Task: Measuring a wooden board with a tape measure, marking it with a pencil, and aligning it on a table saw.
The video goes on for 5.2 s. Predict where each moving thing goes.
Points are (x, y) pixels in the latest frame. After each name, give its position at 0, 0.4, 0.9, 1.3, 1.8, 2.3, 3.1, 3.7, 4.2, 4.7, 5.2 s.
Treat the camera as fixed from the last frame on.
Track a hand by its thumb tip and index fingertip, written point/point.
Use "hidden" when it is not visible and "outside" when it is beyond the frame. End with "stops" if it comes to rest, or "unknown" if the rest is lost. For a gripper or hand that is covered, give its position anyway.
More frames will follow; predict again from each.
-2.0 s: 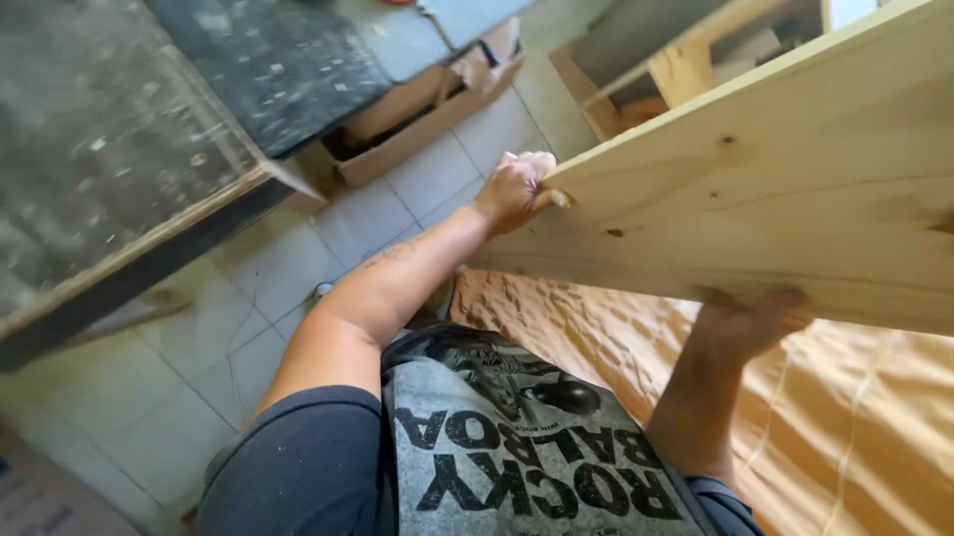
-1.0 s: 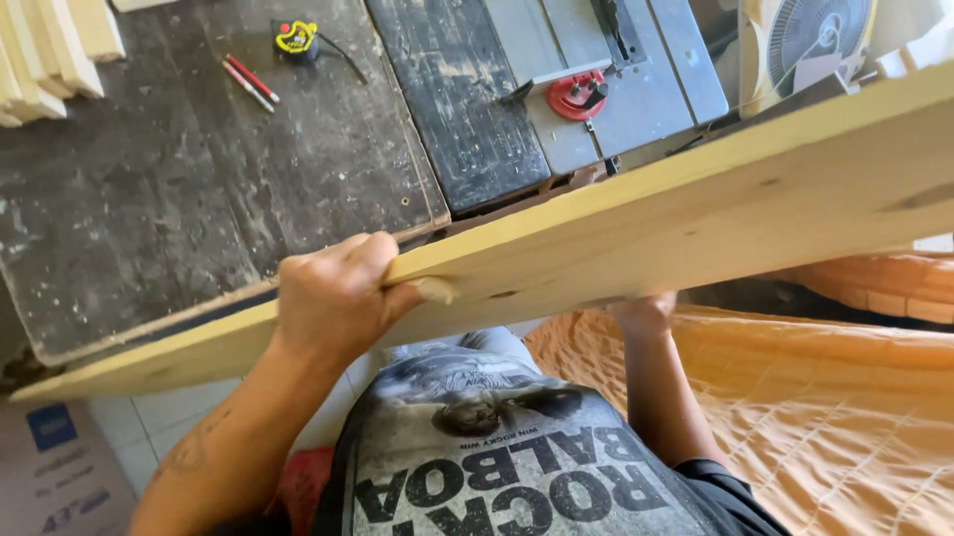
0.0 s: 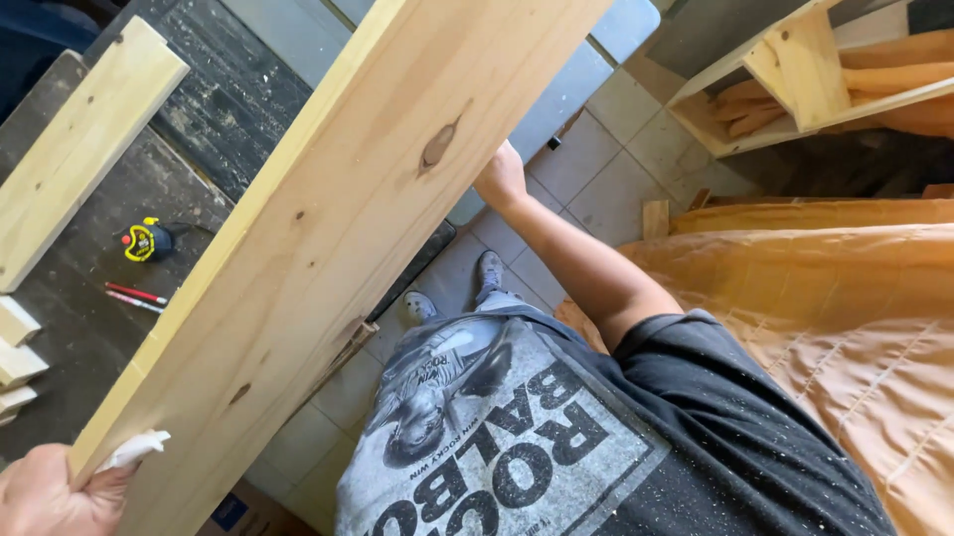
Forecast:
long wide pine board: (283, 313) (291, 282) (324, 278) (343, 277) (361, 274) (362, 277) (364, 277) (354, 267) (358, 257) (363, 278) (363, 278)
red miter gauge: (453, 180) (481, 156) (474, 155) (480, 162) (493, 172) (497, 167) (518, 190) (517, 187) (519, 186) (501, 204) (501, 204)
red pencil: (136, 293) (136, 293) (136, 293) (136, 293) (136, 293) (136, 293) (136, 293) (136, 293) (136, 293) (127, 280) (129, 270)
left hand: (151, 438)/(139, 446) (170, 363)/(98, 394) (224, 284)/(170, 301) (245, 253)/(198, 269) (260, 214)/(240, 238) (270, 204)/(245, 230) (312, 209)/(274, 217) (313, 237)/(287, 224) (258, 293)/(242, 287) (156, 289)/(145, 294) (155, 286)/(165, 293)
right hand: (481, 157)/(473, 136) (490, 167)/(490, 167) (490, 167)/(490, 165) (500, 178)/(497, 172) (512, 188)/(509, 179) (515, 185)/(507, 181) (531, 207)/(530, 196) (550, 173)/(545, 167) (527, 155)/(528, 155) (465, 166)/(462, 165) (224, 268)/(209, 243)

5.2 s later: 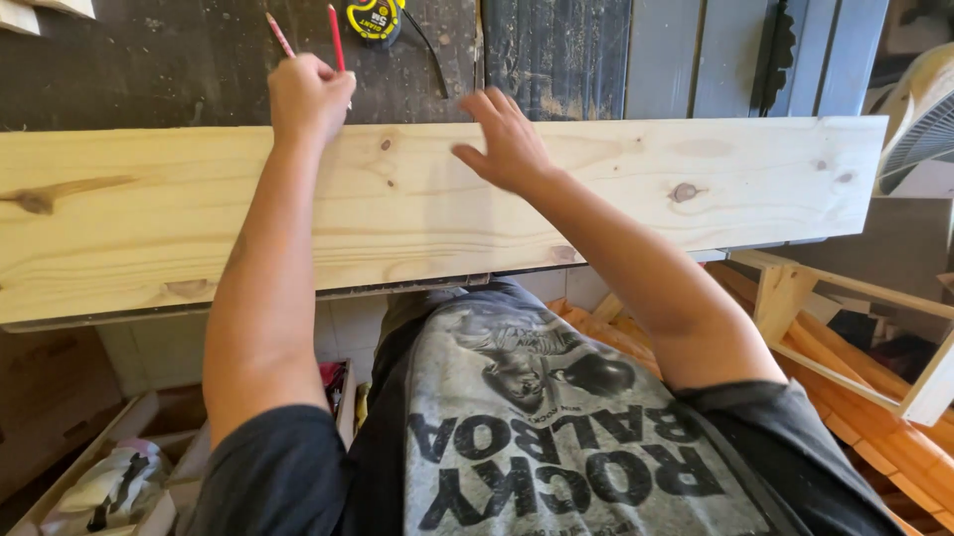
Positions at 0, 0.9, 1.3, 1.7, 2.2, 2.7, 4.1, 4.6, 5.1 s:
yellow and black tape measure: (374, 16) (433, 217) (476, 232) (415, 252) (324, 247) stops
red pencil: (337, 42) (378, 206) (454, 223) (394, 246) (318, 241) (407, 231) (505, 241) (498, 298) (472, 299)
narrow pine slat: hidden hidden hidden hidden outside (493, 62) (520, 221) (516, 219) (490, 215)
narrow pine slat: hidden hidden hidden hidden hidden (527, 41) (571, 235) (554, 221) (595, 219)
left hand: (341, 81)/(338, 94) (413, 228)/(416, 187) (487, 262)/(485, 215) (437, 274)/(419, 242) (360, 251)/(303, 233) (417, 233)/(415, 215) (505, 250)/(494, 197) (493, 298)/(480, 302) (482, 309)/(476, 292)
right hand: (455, 146)/(461, 108) (428, 251)/(423, 178) (465, 274)/(477, 204) (468, 57)/outside outside (515, 128)/(573, 65) (513, 322)/(525, 278) (554, 291)/(562, 281) (580, 291)/(574, 276)

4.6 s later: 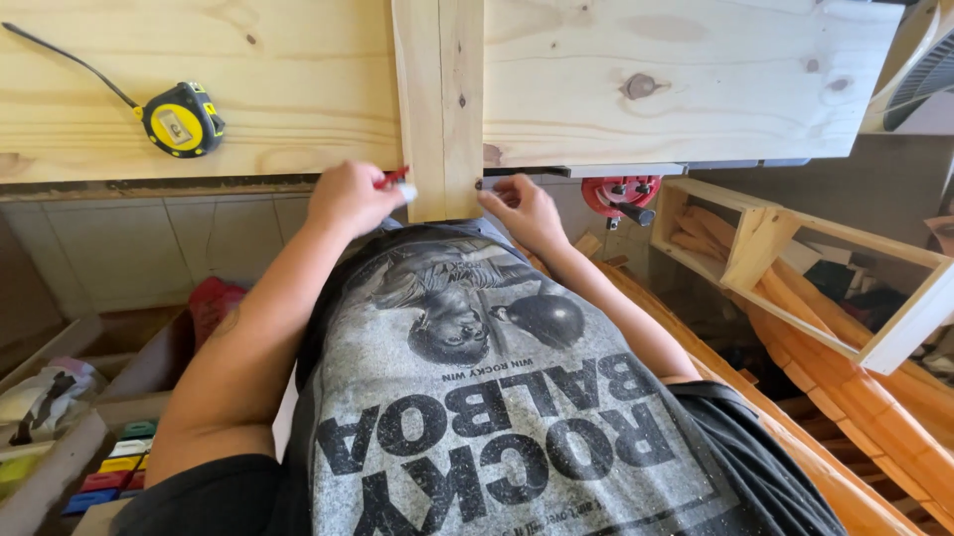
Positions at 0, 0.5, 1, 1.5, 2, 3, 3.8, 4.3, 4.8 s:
yellow and black tape measure: (182, 122) (182, 122) (182, 122) (182, 122) (182, 122) (182, 122) (166, 116) (407, 214) (430, 258)
red pencil: (394, 176) (370, 185) (262, 181) (220, 181) (220, 177) (234, 162) (158, 118) (365, 225) (367, 232)
narrow pine slat: (420, 82) (401, 83) (276, 76) (223, 86) (222, 87) (232, 97) stops
narrow pine slat: (462, 82) (523, 91) (548, 90) (531, 84) (531, 81) (535, 118) stops
left hand: (403, 189)/(390, 194) (397, 207)/(392, 190) (308, 198)/(299, 181) (270, 190)/(261, 178) (261, 184)/(256, 173) (252, 161)/(221, 148) (203, 134)/(130, 112) (406, 242)/(400, 211) (414, 269)/(403, 247)
right hand: (480, 189)/(494, 182) (516, 197)/(512, 182) (531, 191)/(528, 178) (532, 187)/(528, 172) (534, 183)/(530, 170) (478, 206)/(481, 190) (448, 215)/(445, 200) (400, 281)/(383, 177) (409, 299)/(408, 247)

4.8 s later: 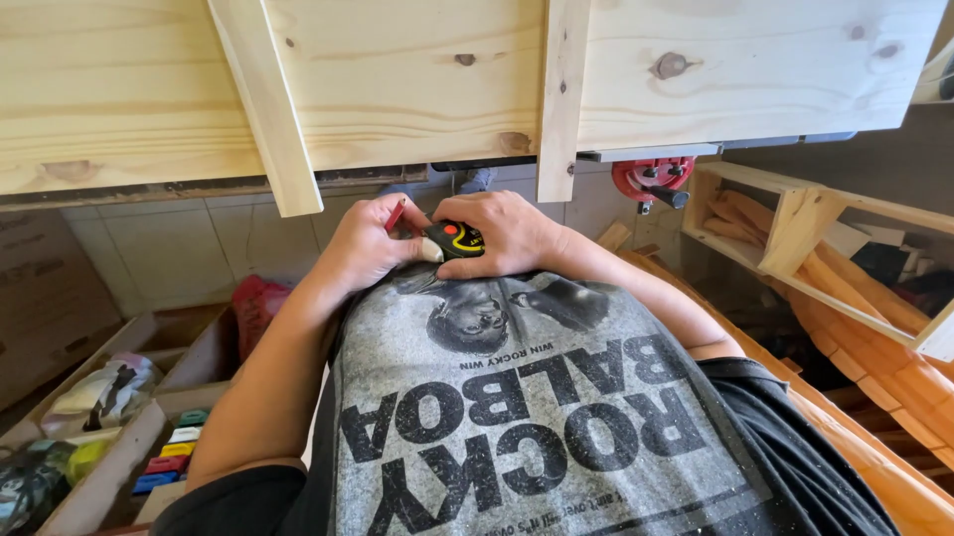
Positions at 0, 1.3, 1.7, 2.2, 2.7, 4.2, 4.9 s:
yellow and black tape measure: (458, 240) (628, 212) (626, 213) (618, 212) (602, 218) (611, 216) (620, 215)
red pencil: (395, 216) (222, 202) (231, 197) (264, 195) (241, 202) (208, 218) (158, 239)
narrow pine slat: (261, 86) (261, 106) (260, 95) (275, 95) (263, 97) (240, 108) (191, 134)
left hand: (442, 251)/(431, 231) (273, 207)/(259, 211) (279, 200)/(267, 203) (306, 198)/(299, 190) (281, 203)/(275, 196) (253, 211)/(242, 209) (199, 222)/(190, 225)
right hand: (438, 279)/(436, 229) (596, 187)/(601, 202) (599, 185)/(616, 206) (590, 189)/(596, 202) (572, 195)/(578, 209) (581, 190)/(597, 209) (590, 190)/(601, 204)

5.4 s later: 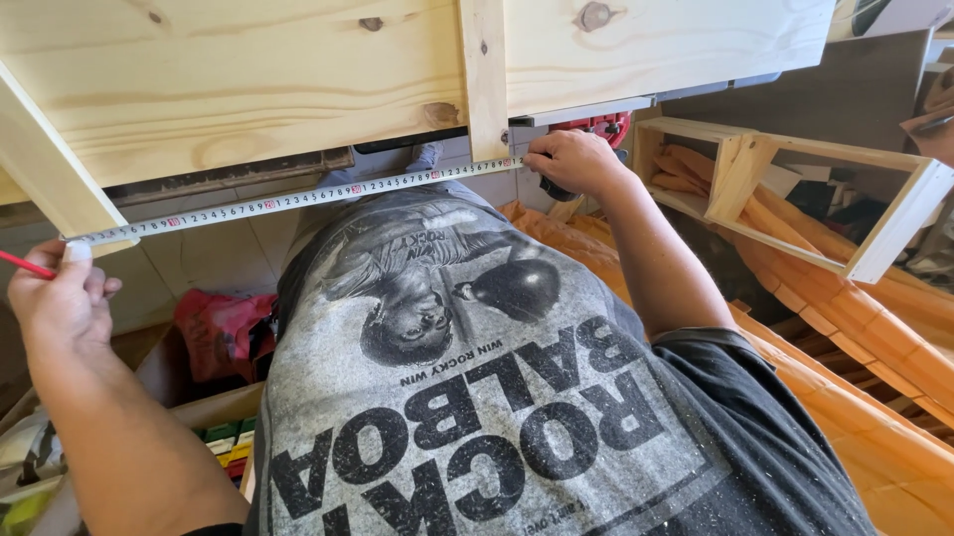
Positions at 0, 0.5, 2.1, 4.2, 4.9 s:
red pencil: (25, 264) (20, 263) (32, 278) hidden outside
narrow pine slat: (37, 156) (11, 124) (48, 179) (7, 258) outside
left hand: (80, 237)/(69, 246) (86, 240)/(73, 242) (61, 239)/(57, 241) outside (2, 277)/outside

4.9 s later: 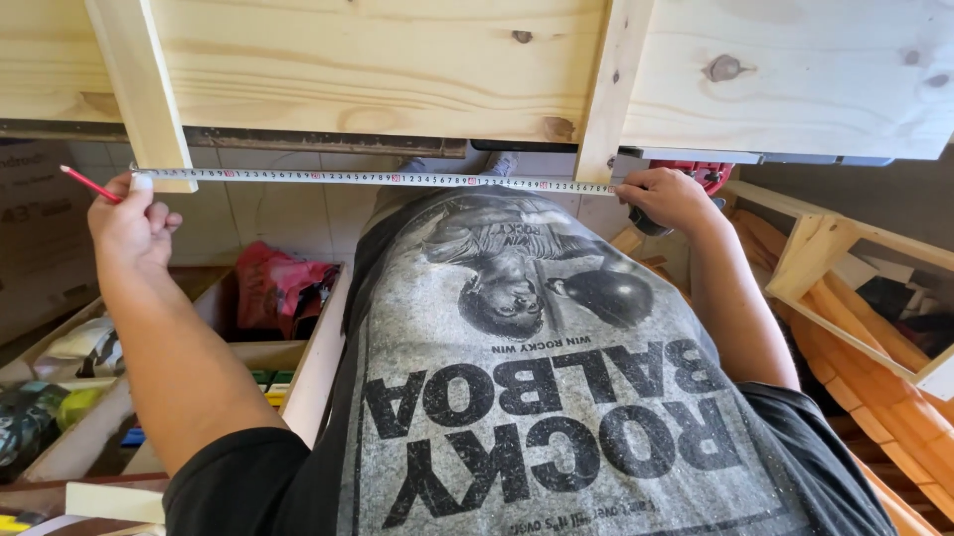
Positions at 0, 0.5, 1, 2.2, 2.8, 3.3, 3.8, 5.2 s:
yellow and black tape measure: (651, 214) (652, 213) (653, 214) (638, 213) (651, 228) (653, 229) (654, 237) (657, 224)
red pencil: (92, 185) (92, 181) (97, 171) hidden (119, 160) hidden hidden hidden
narrow pine slat: (137, 71) (138, 69) (144, 71) (134, 117) (167, 85) (175, 143) (175, 141) (165, 126)
left hand: (149, 177)/(142, 175) (147, 170)/(144, 166) (146, 160)/(126, 139) (128, 161)/(122, 138) (157, 160)/(153, 149) (189, 167)/(171, 138) (158, 154)/(149, 165) (165, 173)/(146, 167)
right hand: (617, 187)/(626, 209) (618, 186)/(625, 209) (621, 188)/(624, 209) (606, 181)/(619, 203) (619, 202)/(624, 224) (621, 206)/(628, 221) (624, 208)/(634, 228) (629, 197)/(636, 218)

